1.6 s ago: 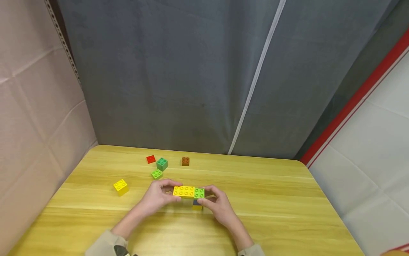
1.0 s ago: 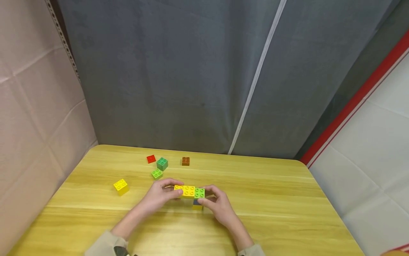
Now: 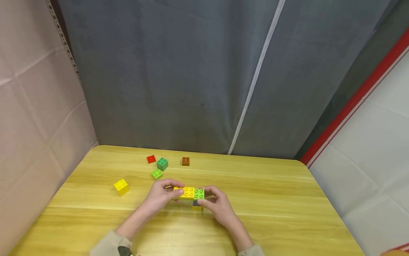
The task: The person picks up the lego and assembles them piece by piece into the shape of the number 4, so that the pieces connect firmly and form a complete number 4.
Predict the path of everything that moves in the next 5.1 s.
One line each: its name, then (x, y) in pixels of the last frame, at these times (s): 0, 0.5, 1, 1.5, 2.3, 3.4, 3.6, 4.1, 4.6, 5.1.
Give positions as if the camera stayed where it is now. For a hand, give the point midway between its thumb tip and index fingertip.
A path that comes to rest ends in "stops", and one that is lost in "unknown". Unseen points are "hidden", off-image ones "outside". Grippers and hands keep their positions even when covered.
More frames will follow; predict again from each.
left hand: (183, 191) (183, 190) (182, 190) (181, 190) (181, 191) (183, 192) (184, 191) (184, 191) (184, 191) (179, 181)

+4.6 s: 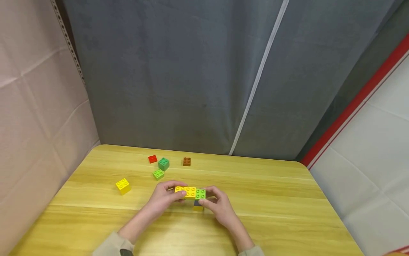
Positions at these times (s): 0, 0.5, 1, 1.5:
left hand: (186, 190) (180, 181) (179, 181) (173, 178)

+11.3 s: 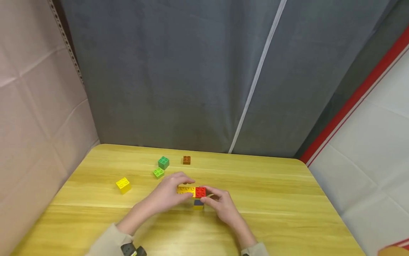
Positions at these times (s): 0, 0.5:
left hand: (193, 191) (179, 192)

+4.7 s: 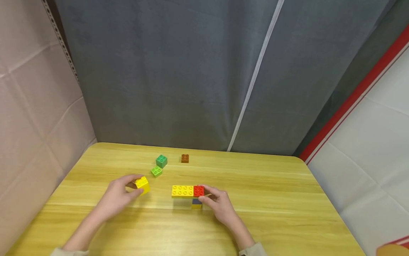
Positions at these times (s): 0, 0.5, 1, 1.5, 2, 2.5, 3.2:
yellow square lego brick: (142, 185) (155, 187) (161, 186) (166, 186) (167, 184) (177, 183) (199, 186)
left hand: (141, 186) (153, 187) (159, 187) (165, 186) (166, 183) (176, 183) (199, 186)

